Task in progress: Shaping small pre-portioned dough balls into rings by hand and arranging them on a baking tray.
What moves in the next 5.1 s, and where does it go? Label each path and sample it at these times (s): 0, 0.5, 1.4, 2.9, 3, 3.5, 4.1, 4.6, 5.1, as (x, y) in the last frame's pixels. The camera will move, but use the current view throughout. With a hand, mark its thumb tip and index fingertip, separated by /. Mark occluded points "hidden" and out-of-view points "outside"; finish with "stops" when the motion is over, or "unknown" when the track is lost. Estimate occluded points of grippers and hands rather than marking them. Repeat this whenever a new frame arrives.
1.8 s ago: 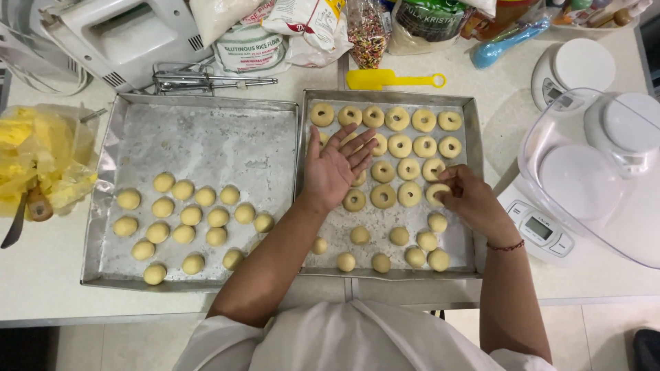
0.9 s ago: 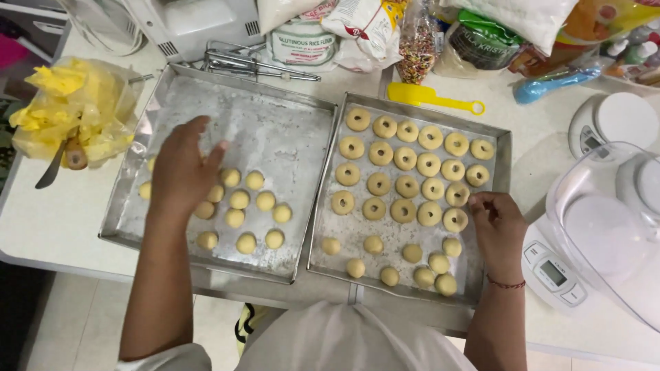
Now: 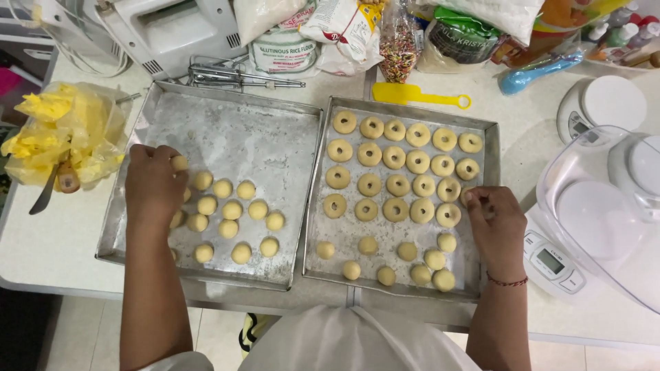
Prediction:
small pale dough piece: (179, 163) (376, 193) (351, 188) stops
left hand: (179, 174)/(173, 160) (390, 209)/(378, 158) (312, 140)/(382, 132) (308, 143)/(378, 128) (309, 142)/(378, 129) (311, 143)/(379, 129) (308, 142)/(377, 128) stops
right hand: (471, 192)/(472, 193) (374, 205)/(371, 179) (342, 237)/(348, 183) (341, 240)/(350, 176) (341, 243)/(349, 178) (338, 249)/(341, 188) (338, 247)/(340, 187) (344, 229)/(352, 175) (353, 221)/(361, 185)

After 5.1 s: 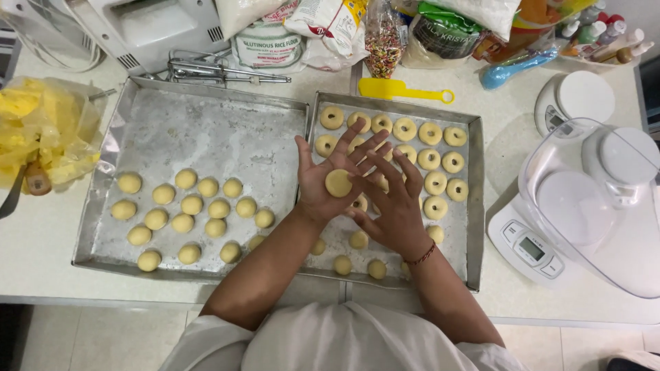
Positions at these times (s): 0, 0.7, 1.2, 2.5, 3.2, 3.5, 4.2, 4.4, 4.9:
small pale dough piece: (338, 182) (339, 184) (339, 186) (346, 186) (351, 188) (354, 191) (354, 188) (359, 185) (350, 188)
left hand: (294, 137)/(361, 120) (296, 138)/(364, 122) (295, 138)/(363, 122) (301, 138)/(362, 123) (310, 139)/(371, 130) (320, 141)/(383, 140) (317, 139)/(381, 137) (319, 139)/(380, 137) (314, 139)/(383, 133)
right hand: (343, 214)/(350, 178) (336, 216)/(341, 186) (332, 218)/(340, 190) (343, 207)/(347, 186) (352, 196)/(352, 189) (354, 188)/(357, 185) (345, 204)/(356, 187) (350, 200)/(361, 187) (363, 196)/(360, 183)

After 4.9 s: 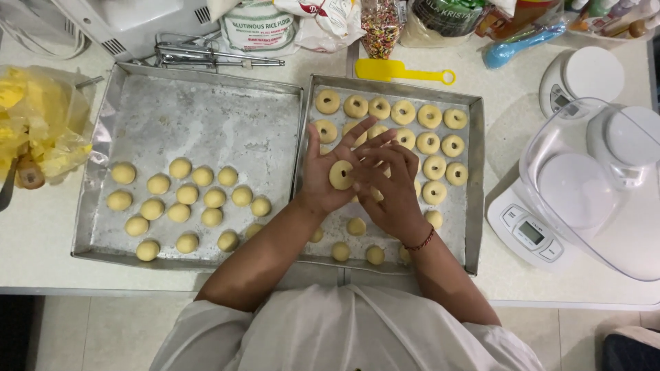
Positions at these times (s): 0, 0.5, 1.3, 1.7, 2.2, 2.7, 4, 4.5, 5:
small pale dough piece: (342, 174) (341, 172) (350, 173) (352, 177) (360, 164) (348, 165) (383, 151) (429, 163) (463, 200)
left hand: (305, 125)/(375, 116) (303, 124)/(372, 117) (312, 120)/(382, 119) (313, 125)/(374, 121) (320, 126)/(378, 130) (310, 125)/(369, 121) (379, 155)/(378, 137) (369, 144)/(370, 129) (355, 139)/(347, 121)
right hand: (355, 182)/(352, 169) (342, 188)/(340, 176) (364, 167)/(363, 154) (351, 181)/(357, 161) (360, 172)/(367, 163) (342, 181)/(349, 168) (385, 156)/(388, 153) (425, 171)/(433, 160) (470, 198)/(455, 198)

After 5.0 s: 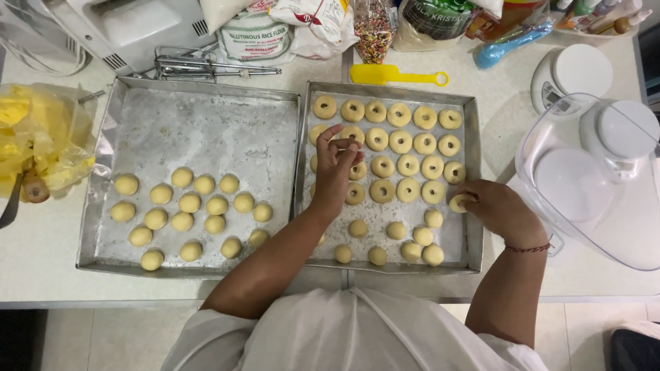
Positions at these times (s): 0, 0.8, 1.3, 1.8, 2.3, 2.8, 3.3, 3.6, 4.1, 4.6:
small pale dough piece: (181, 177) (181, 177) (176, 179) (176, 184) (249, 165) (353, 160) (348, 173) (332, 174) stops
left hand: (352, 146)/(343, 129) (136, 158)/(117, 137) (170, 181)/(178, 162) (177, 194)/(178, 184) (259, 176)/(237, 135) (367, 168)/(352, 133) (318, 132)/(368, 141) (300, 130)/(360, 128) (291, 129)/(355, 125) (293, 127)/(356, 123)
right hand: (469, 199)/(454, 200) (455, 170)/(451, 164) (451, 173)/(447, 167) (447, 175)/(445, 168) (422, 182)/(421, 173) (355, 178)/(353, 145) (339, 184)/(343, 158) (334, 194)/(337, 160) (327, 212)/(327, 167) (328, 213)/(327, 169)

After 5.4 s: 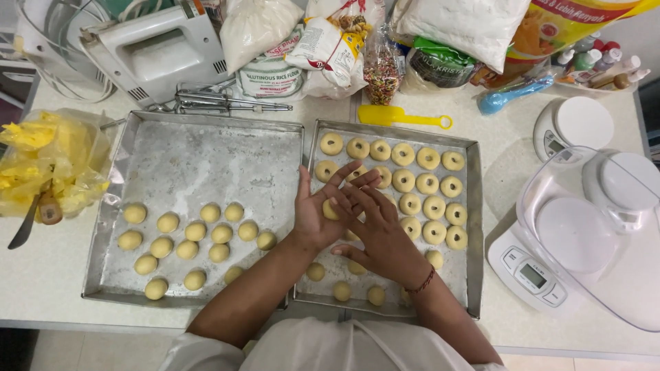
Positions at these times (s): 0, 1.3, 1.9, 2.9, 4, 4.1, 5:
right hand: (329, 251)/(332, 206) (326, 261)/(330, 200) (325, 269)/(327, 205) (328, 270)/(329, 205) (334, 249)/(336, 203) (331, 249)/(335, 211) (326, 256)/(332, 217)

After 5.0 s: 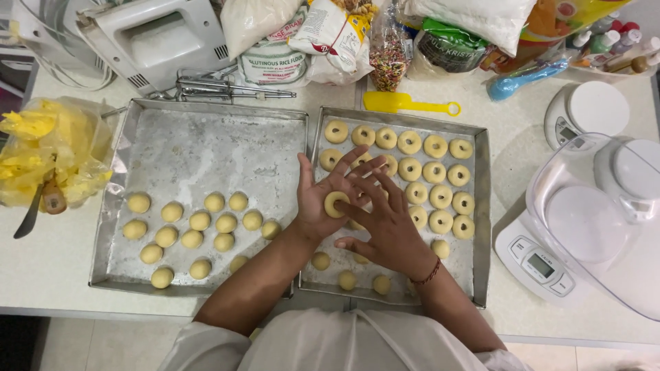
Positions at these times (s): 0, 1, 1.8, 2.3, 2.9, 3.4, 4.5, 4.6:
small pale dough piece: (336, 204) (343, 199) (349, 204) stops
left hand: (296, 156)/(365, 146) (305, 155)/(369, 148) (320, 154)/(378, 160) (310, 153)/(370, 151) (319, 155)/(374, 158) (313, 151)/(373, 151) (315, 154)/(383, 161) (311, 156)/(379, 161)
right hand: (331, 246)/(337, 206) (337, 231)/(346, 202) (348, 208)/(351, 203) (348, 210)/(348, 200) (345, 211)/(355, 199) (358, 203)/(355, 185) (339, 224)/(350, 203) (340, 223)/(350, 205)

